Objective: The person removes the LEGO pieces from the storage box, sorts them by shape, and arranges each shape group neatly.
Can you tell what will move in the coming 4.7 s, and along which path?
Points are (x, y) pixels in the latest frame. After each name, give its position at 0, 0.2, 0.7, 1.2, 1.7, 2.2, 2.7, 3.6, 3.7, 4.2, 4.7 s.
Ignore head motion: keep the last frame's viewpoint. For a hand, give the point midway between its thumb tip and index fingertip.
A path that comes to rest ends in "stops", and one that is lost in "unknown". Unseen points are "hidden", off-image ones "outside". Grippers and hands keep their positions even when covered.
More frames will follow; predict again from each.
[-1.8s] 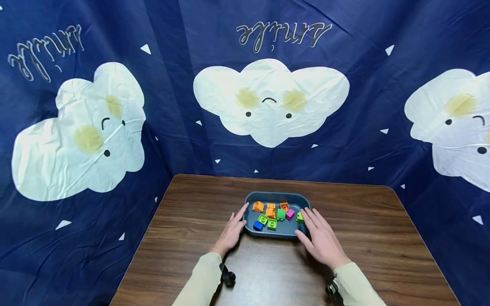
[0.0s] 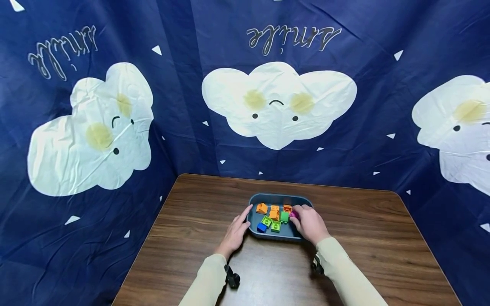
pink square LEGO brick: (294, 215) (293, 217) (279, 233) (263, 252) (258, 251) stops
right hand: (284, 216) (284, 218) (273, 237) (257, 253) (252, 251) (251, 249) (249, 249) (251, 249) (252, 251) (263, 259) (277, 228)

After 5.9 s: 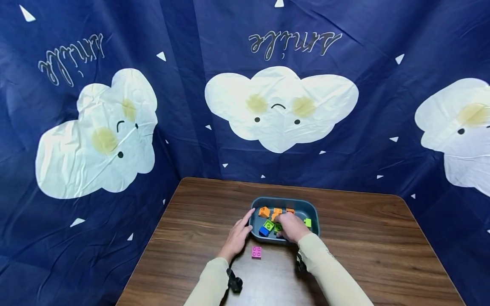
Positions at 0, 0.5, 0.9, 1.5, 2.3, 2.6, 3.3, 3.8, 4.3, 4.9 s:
lime green square LEGO brick: (278, 228) (280, 220) (281, 220) (280, 230) (276, 255) (273, 258) (274, 253) stops
right hand: (269, 231) (269, 219) (271, 222) (271, 231) (268, 256) (267, 260) (268, 255) stops

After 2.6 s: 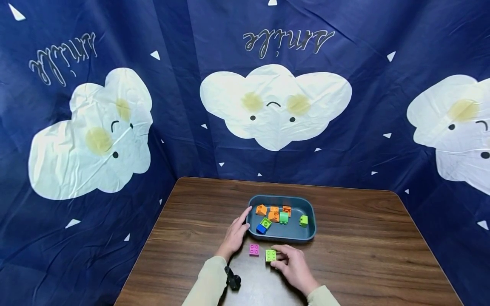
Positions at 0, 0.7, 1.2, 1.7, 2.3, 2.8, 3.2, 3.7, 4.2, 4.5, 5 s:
right hand: (265, 257) (265, 252) (263, 251) (263, 252) (263, 252) (263, 252) (263, 252) (263, 252) (265, 254) (267, 256) (281, 229)

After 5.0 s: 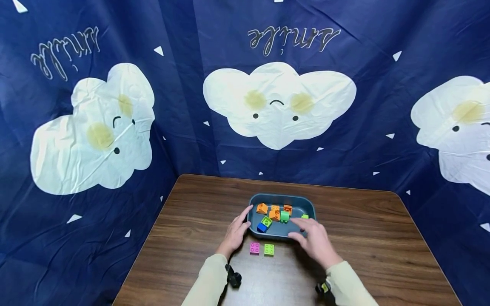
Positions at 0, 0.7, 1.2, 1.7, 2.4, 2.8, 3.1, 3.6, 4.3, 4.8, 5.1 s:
lime green square LEGO brick: (305, 218) (303, 220) (303, 220) (296, 219) (289, 226) (288, 236) (288, 241) (286, 251) stops
right hand: (283, 228) (294, 222) (294, 221) (290, 217) (284, 227) (283, 236) (283, 243) (282, 252) stops

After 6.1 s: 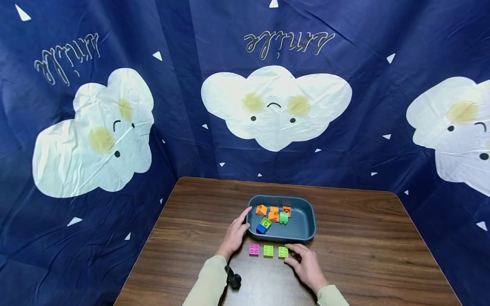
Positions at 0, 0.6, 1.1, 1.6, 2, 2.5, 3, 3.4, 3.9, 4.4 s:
right hand: (278, 254) (278, 254) (279, 254) (280, 254) (283, 256) (280, 232) (266, 225) (259, 224) (256, 227) (258, 229)

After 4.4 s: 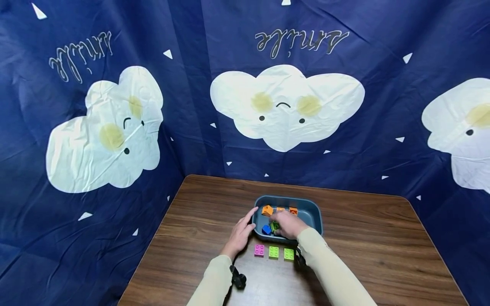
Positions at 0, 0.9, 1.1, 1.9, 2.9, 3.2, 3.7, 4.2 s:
lime green square LEGO brick: (275, 226) (282, 217) (285, 218) (287, 226) (299, 244) (299, 251) (303, 254) (304, 254)
right hand: (265, 230) (274, 220) (276, 221) (278, 229) (291, 246) (293, 252) (298, 257) (299, 257)

